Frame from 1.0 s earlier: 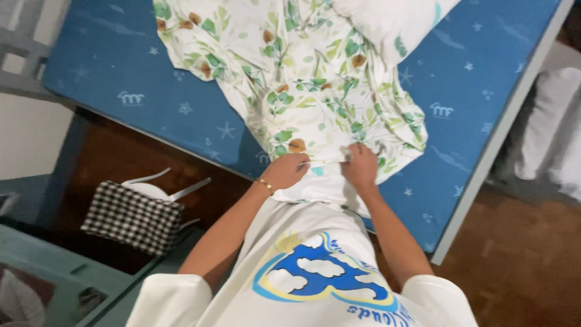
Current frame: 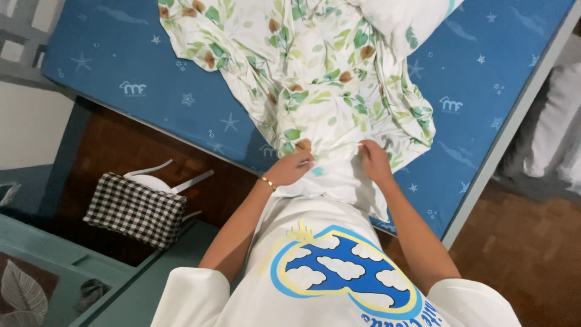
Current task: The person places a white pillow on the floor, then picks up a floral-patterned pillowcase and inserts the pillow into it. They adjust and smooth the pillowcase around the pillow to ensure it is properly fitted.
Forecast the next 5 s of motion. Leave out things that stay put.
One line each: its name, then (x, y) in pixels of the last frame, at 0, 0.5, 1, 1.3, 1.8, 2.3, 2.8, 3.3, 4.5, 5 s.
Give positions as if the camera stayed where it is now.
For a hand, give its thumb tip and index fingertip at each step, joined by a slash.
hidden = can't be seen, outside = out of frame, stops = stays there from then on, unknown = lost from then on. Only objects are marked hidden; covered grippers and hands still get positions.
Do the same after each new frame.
floral pillowcase: (325, 114) (318, 112) (325, 104) (333, 80) (337, 71) (330, 82) (330, 90) (322, 98) (315, 107) (323, 107)
white pillow with teal marks: (331, 177) (334, 180) (343, 172) (345, 151) (325, 161) (328, 168) (330, 170) (329, 174) (331, 184) (332, 183)
left hand: (309, 164)/(311, 160) (335, 158)/(336, 150) (332, 142)/(336, 132) (325, 124)/(326, 115) (324, 118)/(322, 106) (317, 135)/(316, 131) (322, 144)/(323, 141) (321, 146)/(321, 145) (322, 171)/(320, 168) (324, 170)/(322, 169)
right hand: (359, 148)/(356, 146) (354, 157)/(352, 152) (371, 157)/(374, 153) (379, 122)/(384, 112) (335, 144)/(341, 134) (333, 139)/(332, 139) (341, 138)/(343, 130) (346, 157)/(342, 152) (345, 169)/(343, 168) (342, 173)/(341, 162)

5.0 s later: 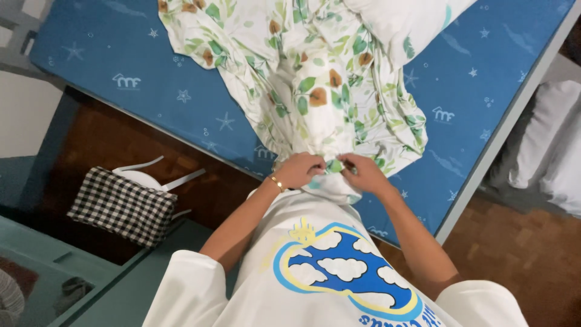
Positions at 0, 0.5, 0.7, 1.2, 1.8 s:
floral pillowcase: (324, 109) (327, 99) (332, 89) (338, 88) (325, 109)
white pillow with teal marks: (330, 185) (332, 178) (338, 165) (340, 158) (325, 178)
left hand: (323, 172)/(320, 171) (313, 160)/(313, 146) (304, 148)/(308, 142) (295, 135)/(296, 133) (318, 141)/(320, 139)
right hand: (341, 176)/(339, 164) (348, 153)/(345, 145) (364, 134)/(364, 126) (380, 123)/(380, 119) (368, 155)/(369, 150)

